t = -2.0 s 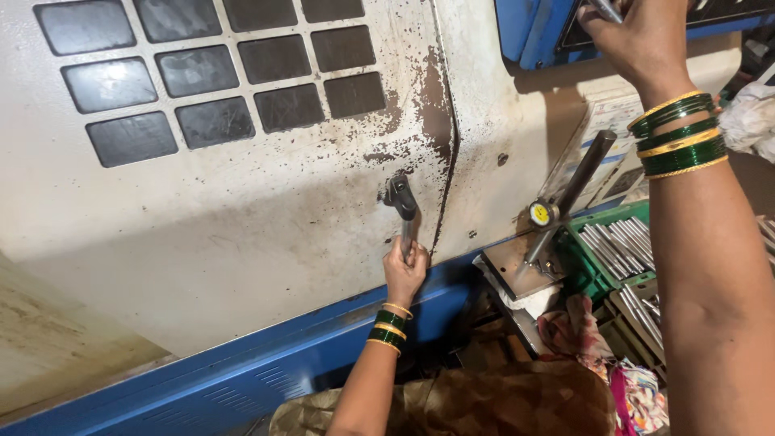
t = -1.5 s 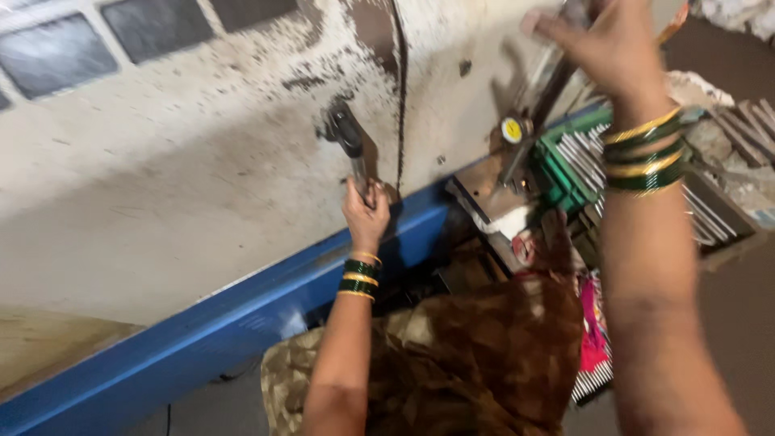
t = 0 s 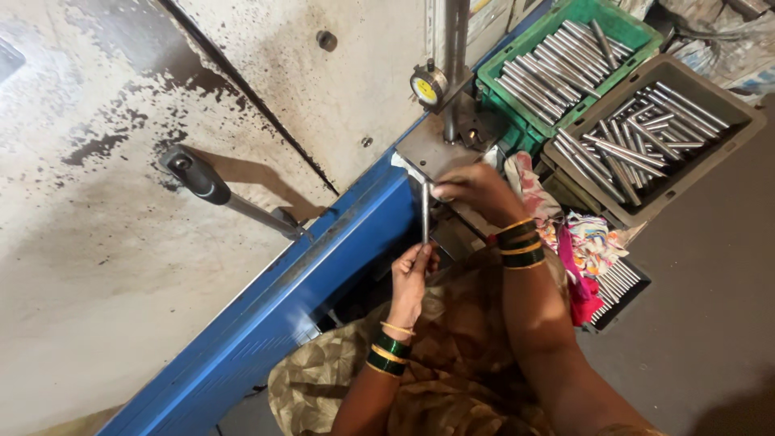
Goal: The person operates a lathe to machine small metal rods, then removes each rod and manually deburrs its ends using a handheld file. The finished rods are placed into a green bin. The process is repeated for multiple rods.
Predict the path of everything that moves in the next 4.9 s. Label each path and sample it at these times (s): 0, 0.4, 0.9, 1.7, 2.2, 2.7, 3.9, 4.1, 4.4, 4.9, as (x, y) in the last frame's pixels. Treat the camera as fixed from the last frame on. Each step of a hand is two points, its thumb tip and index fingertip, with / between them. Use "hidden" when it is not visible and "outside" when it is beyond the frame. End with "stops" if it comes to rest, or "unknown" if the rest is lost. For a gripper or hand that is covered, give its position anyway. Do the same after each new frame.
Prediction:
small steel rod: (425, 218) (410, 225) (383, 240) (383, 238) (383, 237) (402, 216) (356, 263) (352, 267) (340, 275) (336, 278)
cream and pink wiping rag: (528, 188) (518, 174) (497, 162) (406, 230) (418, 224) (414, 218) (379, 277) (374, 281) (373, 283) (489, 188)
left hand: (428, 248)/(437, 248) (414, 259)/(423, 258) (389, 267)/(400, 264) (405, 277)/(405, 277) (387, 268)/(387, 257) (414, 277)/(405, 257) (350, 258)/(356, 245) (340, 263)/(355, 253) (303, 275)/(317, 257) (287, 280)/(309, 264)
right hand: (442, 194)/(441, 188) (492, 204)/(502, 168) (504, 153)/(506, 159) (409, 223)/(402, 230) (420, 214)/(412, 221) (407, 222)/(407, 212) (375, 277)/(380, 262) (378, 280)/(369, 261) (377, 279)/(370, 264) (489, 196)/(506, 173)

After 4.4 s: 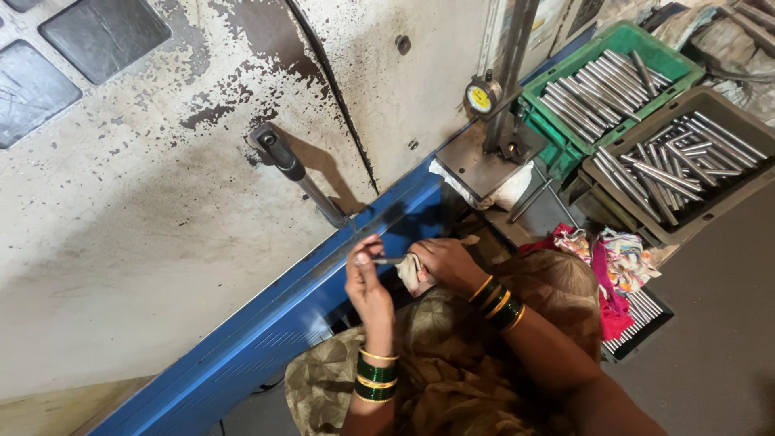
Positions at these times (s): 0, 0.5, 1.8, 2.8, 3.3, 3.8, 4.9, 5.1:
small steel rod: (390, 260) (389, 260) (494, 171) hidden hidden hidden hidden hidden
cream and pink wiping rag: (415, 274) (536, 193) (587, 218) stops
left hand: (361, 253)/(373, 239) (344, 256)/(363, 245) (489, 173)/(482, 159) (493, 142)/(490, 132) (492, 137)/(489, 128) (490, 138)/(487, 128) (495, 153)/(491, 150) (493, 150)/(489, 145)
right hand: (421, 270)/(415, 255) (536, 199)/(556, 178) (489, 173)/(490, 165) (490, 156)/(493, 157) (489, 150)/(492, 152) (488, 150)/(492, 155) (486, 162)/(492, 161) (485, 165)/(492, 159)

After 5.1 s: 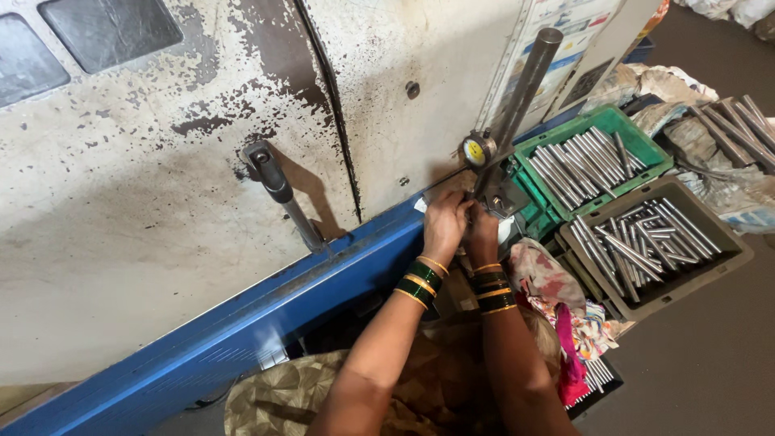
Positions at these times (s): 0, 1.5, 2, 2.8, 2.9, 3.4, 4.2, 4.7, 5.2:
small steel rod: hidden hidden hidden (509, 198) (504, 198) (528, 203) (406, 262) (387, 277) (392, 273)
flat notched metal snap gauge: hidden hidden hidden hidden hidden (509, 209) (392, 268) stops
left hand: (467, 201)/(464, 195) (469, 186)/(467, 177) (471, 194)/(468, 184) (485, 243)/(488, 234) (484, 251)/(487, 242) (462, 268)/(466, 262) (373, 269)/(380, 269) stops
right hand: (459, 212)/(466, 207) (469, 193)/(466, 192) (462, 209)/(467, 202) (493, 206)/(516, 198) (486, 208)/(516, 199) (502, 209)/(517, 205) (399, 277)/(403, 258) (391, 286)/(392, 276) (401, 276)/(399, 277)

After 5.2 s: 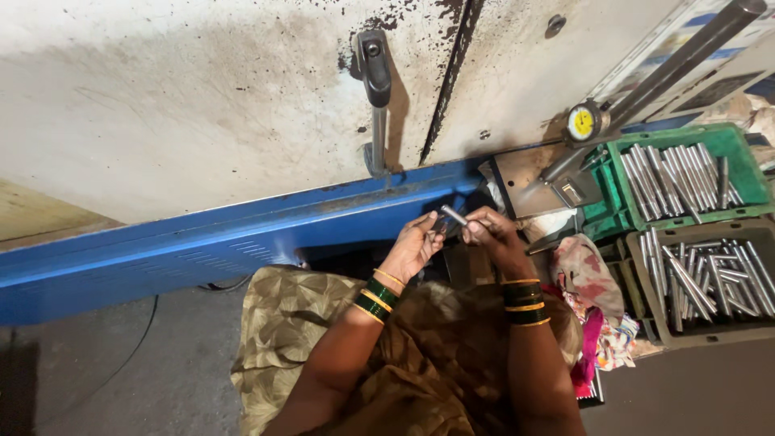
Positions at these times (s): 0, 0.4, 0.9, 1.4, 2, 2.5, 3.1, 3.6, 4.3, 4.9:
small steel rod: (460, 219) (454, 224) (469, 226) (541, 224) (633, 222) (590, 206) (510, 204) (460, 222) stops
flat notched metal snap gauge: (446, 223) (448, 221) (454, 222) (527, 203) (602, 200) (564, 191) stops
flat notched metal snap gauge: (568, 191) (568, 191) (568, 191) (568, 191) (571, 202) (508, 227) (461, 225) (450, 231) stops
left hand: (434, 213)/(442, 217) (440, 217)/(450, 216) (442, 216)/(449, 214) (509, 201)/(515, 202) (566, 212)/(577, 202) (511, 218)/(509, 218) (452, 204)/(463, 213) (449, 208)/(453, 211) (449, 200)/(454, 208) (454, 199)/(463, 212)
right hand: (470, 225)/(465, 226) (465, 226)/(460, 232) (456, 234)/(456, 228) (547, 200)/(541, 209) (617, 204)/(608, 210) (575, 203)/(568, 205) (506, 216)/(508, 209) (470, 238)/(469, 222) stops

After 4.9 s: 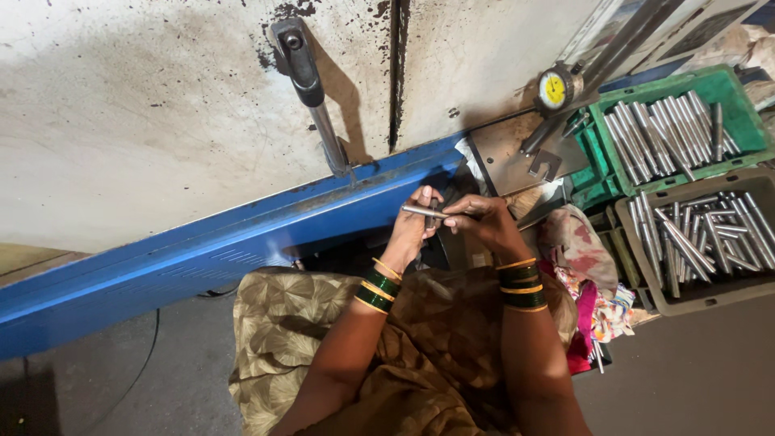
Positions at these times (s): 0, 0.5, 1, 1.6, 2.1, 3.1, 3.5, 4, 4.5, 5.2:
small steel rod: (431, 213) (438, 206) (428, 216) (446, 223) (444, 216) (461, 207) (432, 201) (431, 211) (430, 212) (425, 216)
left hand: (427, 189)/(439, 201) (396, 186)/(433, 180) (434, 191)/(446, 185) (439, 196)/(442, 182) (437, 192)/(444, 208) (412, 192)/(420, 206) stops
right hand: (449, 223)/(447, 214) (450, 218)/(448, 209) (447, 225)/(443, 218) (435, 236)/(429, 216) (438, 231)/(436, 221) (443, 209)/(454, 214) (442, 211)/(433, 198) (434, 220)/(437, 209) (433, 221)/(436, 212) (435, 229)/(433, 216)

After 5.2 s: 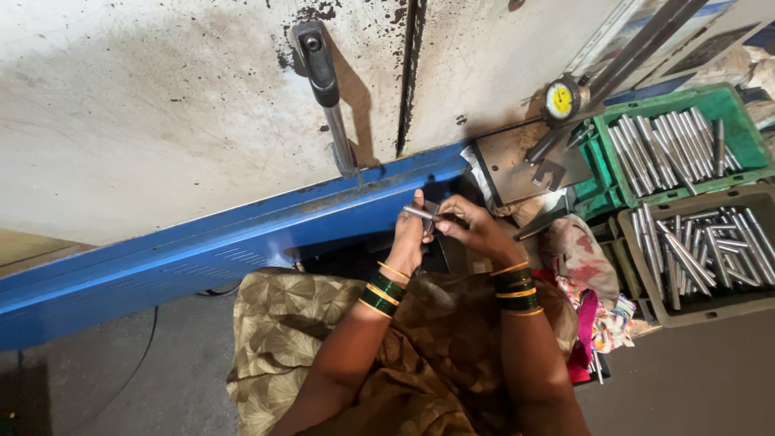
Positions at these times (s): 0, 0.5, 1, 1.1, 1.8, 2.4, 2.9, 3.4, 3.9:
small steel rod: (429, 216) (434, 222) (469, 195) (483, 188) (573, 173) (468, 192) (439, 210) (450, 215) (452, 209)
flat notched metal snap gauge: (430, 217) (434, 213) (457, 219) (468, 212) (559, 167) (547, 170) stops
left hand: (417, 192)/(424, 211) (423, 189)/(429, 210) (442, 196)/(454, 207) (451, 196)/(464, 202) (482, 216)/(493, 220) (461, 206)/(465, 198) (437, 213)/(439, 203) (442, 213)/(444, 206) (450, 215)/(450, 212)
right hand: (437, 229)/(436, 216) (426, 232)/(435, 230) (458, 202)/(461, 210) (473, 199)/(472, 208) (562, 178)/(552, 187) (472, 207)/(468, 192) (446, 225)/(446, 214) (456, 221)/(445, 222) (460, 225)/(456, 214)

